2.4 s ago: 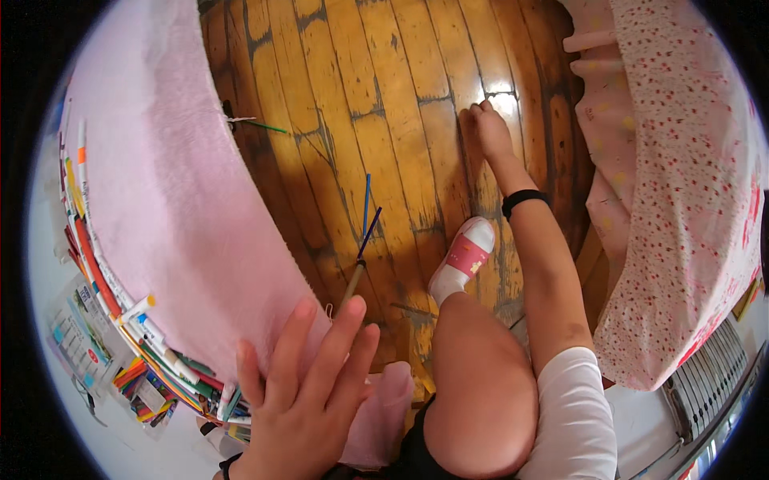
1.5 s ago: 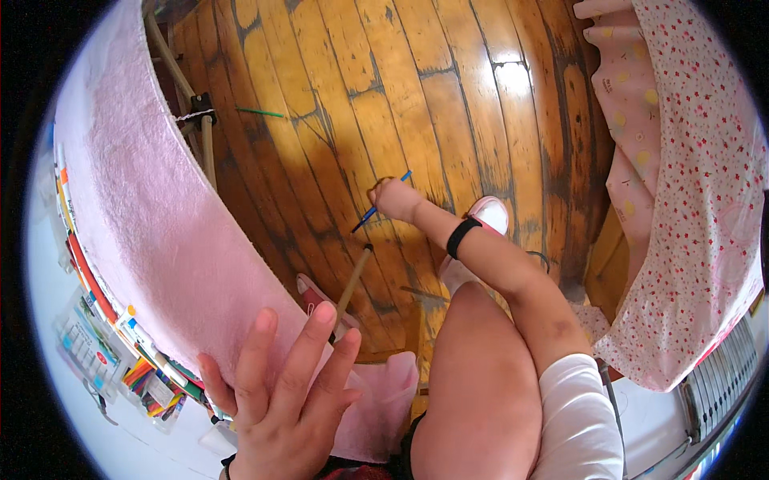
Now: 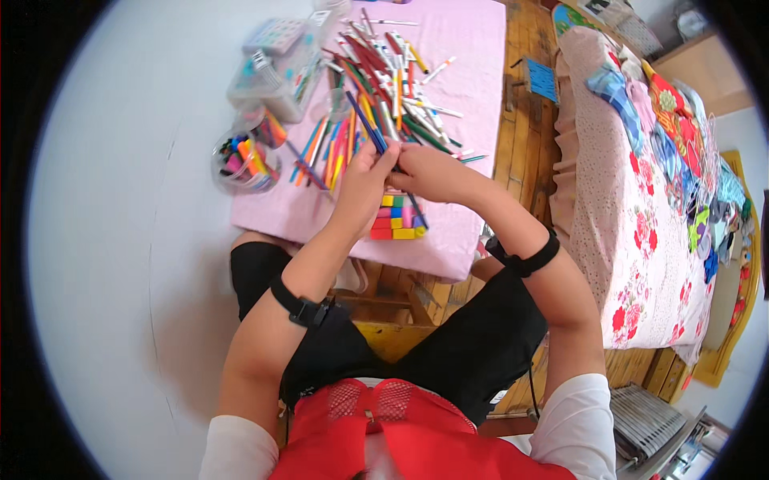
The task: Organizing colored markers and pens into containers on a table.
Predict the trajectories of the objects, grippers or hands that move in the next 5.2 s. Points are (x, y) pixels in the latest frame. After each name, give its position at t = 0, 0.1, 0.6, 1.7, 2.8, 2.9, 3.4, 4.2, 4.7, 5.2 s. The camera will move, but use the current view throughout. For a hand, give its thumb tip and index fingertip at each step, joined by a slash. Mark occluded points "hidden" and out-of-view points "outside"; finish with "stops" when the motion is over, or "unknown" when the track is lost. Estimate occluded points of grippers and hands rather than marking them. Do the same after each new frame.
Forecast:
clear box of colored blocks: (395, 217) (395, 217) (395, 217) (402, 210) (339, 211) (338, 198) (286, 32) (262, 39) stops
blue colored pencil: (375, 134) (342, 126) (380, 132) (380, 132) (380, 132) (380, 132) (380, 132) (380, 132) hidden hidden
navy colored pencil: (365, 121) (329, 119) (341, 151) stops
thick brown marker: (398, 172) (378, 174) (374, 176) (383, 173) stops
left hand: (393, 142)/(401, 140) (361, 128)/(371, 126) (306, 184)/(303, 169) (383, 235)/(393, 200) (334, 204)/(315, 170) (312, 181)/(300, 149) (276, 183)/(283, 173) (367, 133)/(364, 124) (416, 94)/(413, 92) (400, 36)/(391, 31)
right hand: (387, 175)/(397, 174) (369, 160)/(382, 154) (392, 167)/(393, 162) (418, 198)/(423, 193) (374, 210)/(382, 180) (371, 195)/(377, 168) (308, 31)/(310, 41) (391, 99)/(391, 94) (461, 93)/(473, 76) (442, 69)/(453, 55)

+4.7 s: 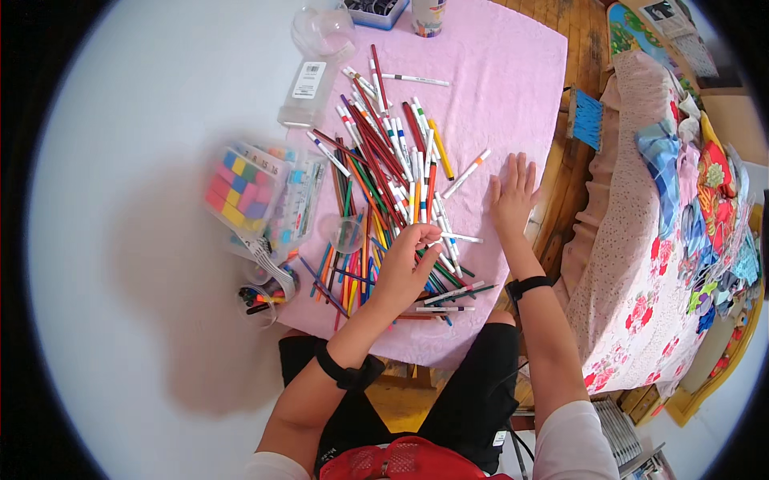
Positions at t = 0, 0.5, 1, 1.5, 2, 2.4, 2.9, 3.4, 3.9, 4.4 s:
white cardboard pencil tube: (428, 16) (428, 16) (425, 15) (442, 118) (389, 275) (355, 284) (354, 284) (379, 302) (368, 297) (345, 304)
clear plastic jar with handle: (322, 32) (322, 32) (322, 32) (322, 32) (322, 32) (322, 32) (347, 54) (500, 191) (490, 193) (490, 193)
left hand: (439, 246)/(437, 233) (428, 148)/(415, 127) (436, 31)/(428, 16) (454, 148)/(440, 136) (406, 296)/(357, 259) (381, 301)/(335, 264) (375, 306)/(337, 262) (393, 317)/(360, 278) (388, 318)/(345, 280) (371, 326)/(327, 287)
right hand: (495, 178)/(514, 156) (478, 146)/(494, 123) (466, 156)/(487, 132) (465, 154)/(487, 131) (464, 157)/(481, 135) (368, 112)/(362, 97) (364, 127)/(367, 101) (493, 245)/(494, 228) (383, 199)/(373, 179) (313, 123)/(289, 112)

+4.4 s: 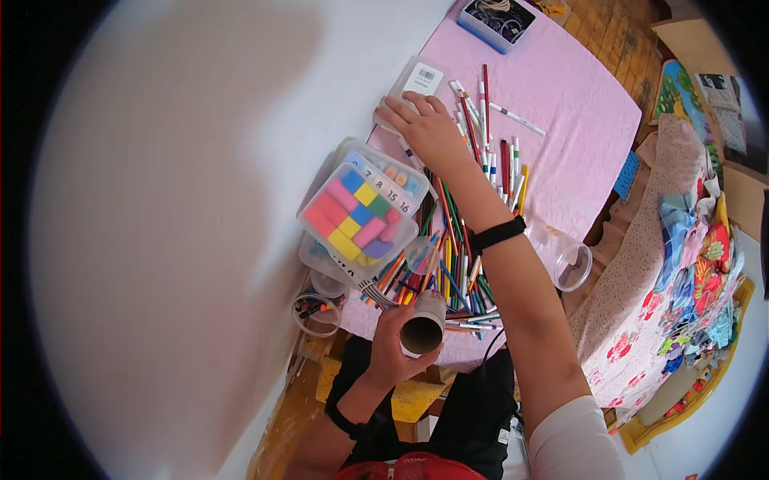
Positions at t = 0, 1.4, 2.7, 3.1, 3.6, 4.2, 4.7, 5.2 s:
white cardboard pencil tube: (423, 326) (440, 323) (439, 332) (436, 333) (437, 328) (431, 330) (462, 336) (501, 344)
translucent case with barcode label: (412, 94) (506, 102) (491, 163) (450, 146) (487, 194) (468, 190) (482, 203) (482, 203)
pile of markers and colored pencils: (463, 222) (457, 216) (443, 249) (446, 250) (437, 259) (441, 269) (460, 271) (460, 271)
left hand: (438, 345)/(411, 311) (453, 346)/(426, 307) (454, 350)/(427, 314) (447, 349)/(422, 315) (449, 347)/(423, 312) (445, 346)/(421, 313) (473, 355)/(462, 325) (504, 362)/(511, 340)
right hand: (406, 129)/(382, 109) (476, 112)/(499, 67) (463, 178)/(486, 131) (438, 153)/(419, 123) (468, 208)/(473, 160) (446, 207)/(483, 165) (514, 299)/(519, 298) (576, 301)/(574, 298)

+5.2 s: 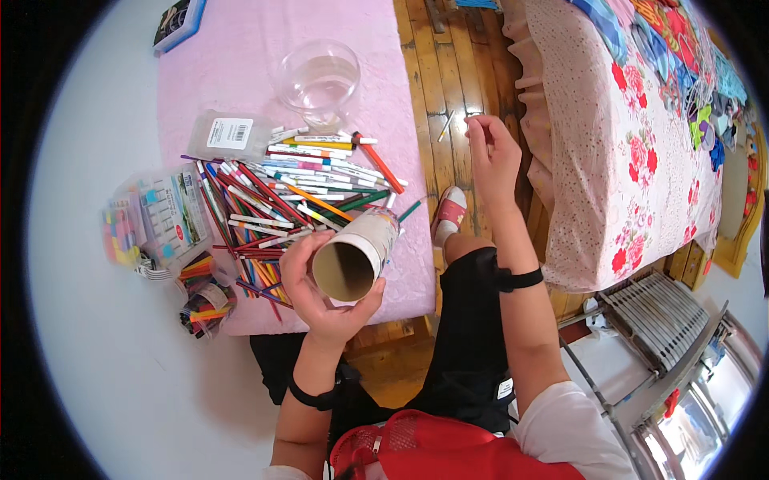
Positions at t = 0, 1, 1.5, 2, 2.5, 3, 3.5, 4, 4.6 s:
white cardboard pencil tube: (356, 254) (255, 291) (248, 265) stops
white marker with yellow band: (446, 126) (446, 126) (446, 126) (446, 126) (444, 123) (436, 135) (424, 146) (323, 210) hidden
left hand: (380, 277)/(311, 239) (254, 286)/(201, 270) (416, 277)/(411, 257) (434, 204)/(432, 176) (437, 211)/(412, 187) (433, 204)/(426, 179) (439, 227)/(432, 203) (283, 303)/(270, 297) (297, 287)/(299, 272)
right hand: (473, 123)/(473, 123) (405, 285)/(405, 274) (483, 227)/(483, 216) (468, 163)/(469, 161) (434, 143)/(436, 139) (443, 154)/(444, 151) (449, 184)/(452, 173) (324, 236)/(326, 212) (274, 276)/(289, 246)

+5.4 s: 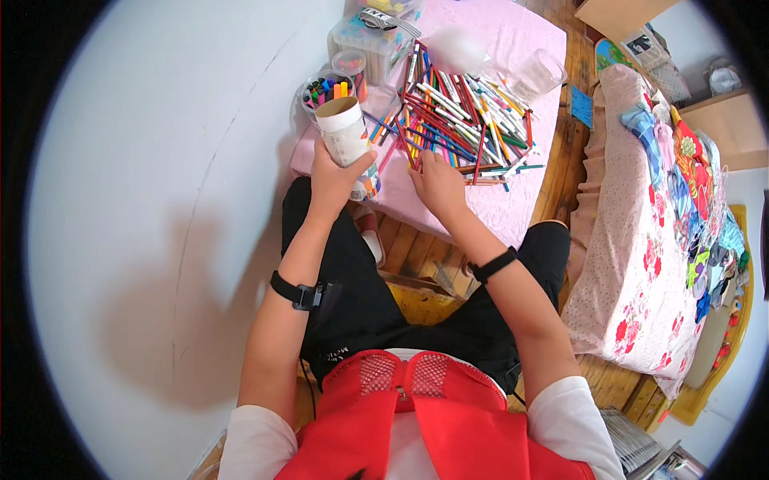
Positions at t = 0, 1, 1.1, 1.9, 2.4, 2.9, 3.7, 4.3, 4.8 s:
white cardboard pencil tube: (348, 144) (401, 165) (399, 162) (400, 154) (409, 142) (422, 130) (390, 103) (397, 95) (405, 103)
navy colored pencil: (423, 137) (427, 135) (427, 133) (394, 128) (414, 128) (431, 119) (381, 88) (401, 81) hidden
teal colored pencil: (432, 165) (432, 165) (432, 165) (432, 165) (457, 146) (489, 124) (386, 87) (396, 80) (419, 94)
purple colored pencil: (383, 126) (383, 126) (383, 126) (383, 126) (383, 126) (383, 126) (416, 148) (461, 144) (425, 88)
left hand: (374, 153)/(343, 134) (413, 185)/(390, 147) (414, 185)/(391, 146) (411, 181)/(388, 135) (416, 174)/(398, 126) (420, 158)/(411, 112) (405, 133)/(383, 93) (406, 125)/(387, 88) (410, 132)/(396, 94)
right hand: (412, 168)/(423, 161) (447, 146)/(448, 140) (447, 145)/(447, 140) (434, 120)/(434, 123) (428, 154)/(434, 151) (486, 135)/(486, 127) (428, 143)/(433, 139) (454, 145)/(461, 146) (448, 92)/(449, 88)

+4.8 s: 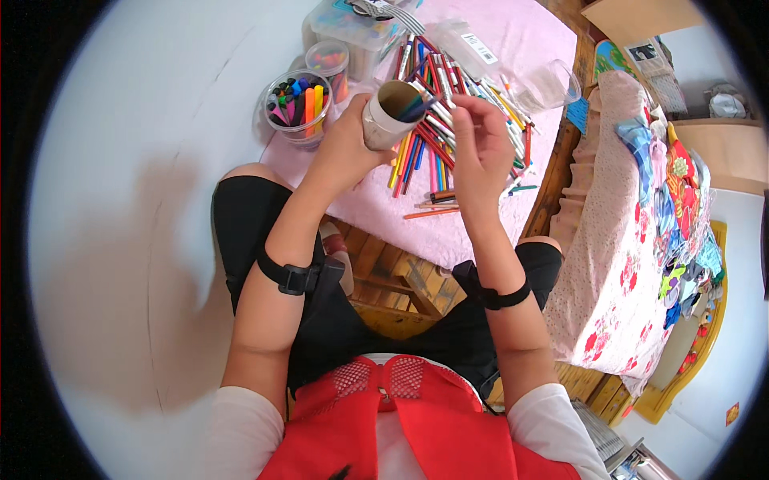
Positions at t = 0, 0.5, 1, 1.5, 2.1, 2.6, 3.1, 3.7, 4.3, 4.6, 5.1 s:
white cardboard pencil tube: (392, 115) (386, 104) (394, 116) (396, 116) (385, 105) (379, 103) (377, 100) (377, 103) (370, 99) (369, 99) (379, 95)
teal colored pencil: (410, 107) (397, 91) (409, 107) (412, 107) (384, 85) (375, 82) (374, 81) (375, 80) (368, 77) (366, 76) (374, 75)
purple colored pencil: (421, 108) (403, 93) (413, 113) (403, 101) (392, 88) (385, 84) (383, 82) (384, 82) (375, 76) (374, 76) (383, 76)
pink colored pencil: (358, 185) (412, 160) (502, 125) (419, 116) (399, 90) (394, 84) (392, 82) (394, 84) (388, 78) (387, 78) (393, 77)
thin orange pen: hidden hidden hidden hidden (409, 150) (409, 150) (406, 144) (481, 205) (488, 232) stops
left hand: (395, 150)/(380, 102) (386, 138)/(363, 90) (392, 148)/(378, 101) (393, 150)/(380, 104) (393, 140)/(369, 96) (392, 135)/(366, 93) (390, 133)/(364, 90) (395, 137)/(368, 90) (385, 131)/(363, 86) (386, 133)/(359, 89) (393, 129)/(365, 87)
right hand: (448, 114)/(449, 106) (372, 185)/(366, 174) (536, 147)/(531, 137) (471, 111)/(468, 102) (400, 159)/(410, 148) (404, 158)/(417, 149) (406, 158)/(417, 151) (469, 201)/(477, 205) (497, 205)/(499, 200) (413, 168)/(412, 155) (406, 164)/(414, 151)

